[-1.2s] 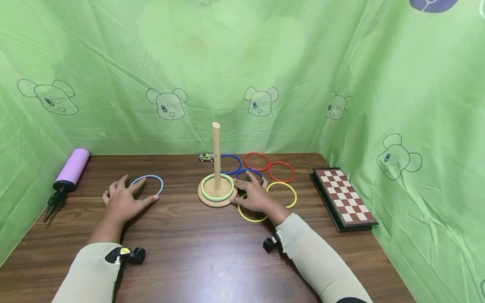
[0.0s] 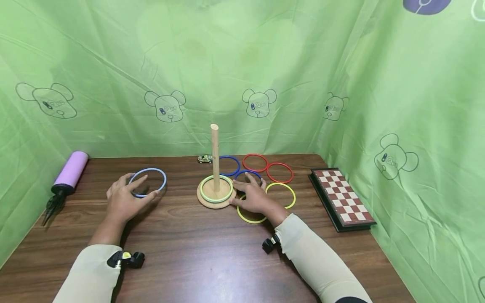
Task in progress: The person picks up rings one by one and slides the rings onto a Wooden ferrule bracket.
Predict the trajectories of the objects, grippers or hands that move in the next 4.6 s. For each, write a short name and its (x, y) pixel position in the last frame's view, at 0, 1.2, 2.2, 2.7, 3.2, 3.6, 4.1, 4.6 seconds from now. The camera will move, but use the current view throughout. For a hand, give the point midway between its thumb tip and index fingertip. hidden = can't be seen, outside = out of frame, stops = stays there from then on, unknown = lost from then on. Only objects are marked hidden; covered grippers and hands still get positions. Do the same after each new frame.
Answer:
light blue plastic ring: (148, 183) (168, 139) (201, 129) (209, 143) (211, 158) (214, 167) (215, 178) (216, 184)
left hand: (147, 185) (170, 144) (201, 133) (209, 147) (210, 162) (212, 171) (212, 182) (214, 188)

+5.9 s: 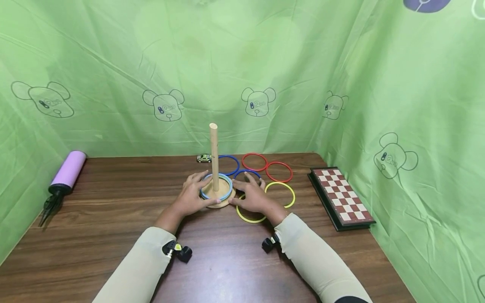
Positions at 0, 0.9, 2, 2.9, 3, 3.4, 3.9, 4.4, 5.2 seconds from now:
left hand: (213, 189) (200, 192) (200, 195) unknown
right hand: (227, 192) (228, 192) (233, 165) (232, 165) (231, 165) (229, 168) stops

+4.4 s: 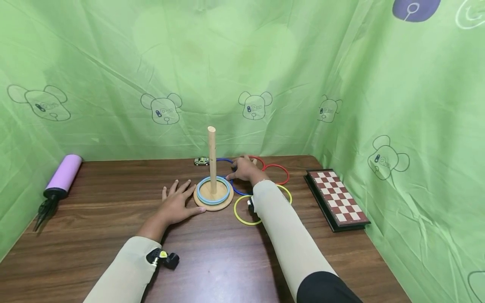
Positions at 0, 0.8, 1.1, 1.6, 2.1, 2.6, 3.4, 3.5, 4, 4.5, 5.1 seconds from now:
dark blue plastic ring: (223, 169) (224, 167) (224, 167) (227, 162) (228, 156) (230, 144) (231, 120) (227, 123) (218, 141) (216, 162) (212, 176)
right hand: (227, 173) (228, 172) (229, 169) (230, 164) (232, 158) (234, 147) (236, 128) (233, 130) (225, 149) (222, 168) (217, 180)

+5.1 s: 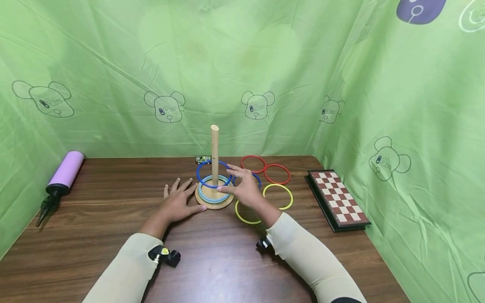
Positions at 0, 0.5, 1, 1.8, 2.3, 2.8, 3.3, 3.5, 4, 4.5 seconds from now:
dark blue plastic ring: (214, 175) (214, 180) (215, 183) (215, 187) stops
right hand: (219, 179) (220, 184) (221, 188) (220, 191) (220, 192) (220, 192) (226, 189) (232, 186) (242, 182) (246, 183)

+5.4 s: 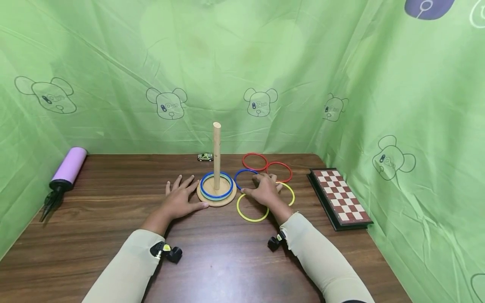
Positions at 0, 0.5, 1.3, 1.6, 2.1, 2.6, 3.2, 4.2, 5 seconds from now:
dark blue plastic ring: (249, 180) (249, 180) (249, 182) (249, 181) (249, 173) (245, 167) (245, 149) (228, 129) (221, 158)
right hand: (246, 185) (245, 184) (246, 183) (246, 183) (245, 174) (240, 168) (242, 150) (227, 132) (222, 160)

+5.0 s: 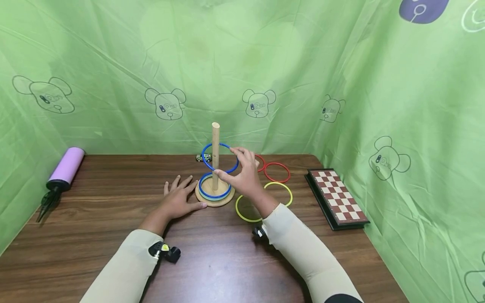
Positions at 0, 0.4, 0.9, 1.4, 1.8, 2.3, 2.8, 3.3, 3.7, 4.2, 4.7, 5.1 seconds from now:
dark blue plastic ring: (220, 158) (219, 168) (216, 175) (215, 178) (214, 182) stops
right hand: (221, 160) (219, 169) (217, 175) (215, 180) (214, 183) (214, 185) (214, 186) (214, 185) (214, 184) (220, 183) (232, 189) (243, 197)

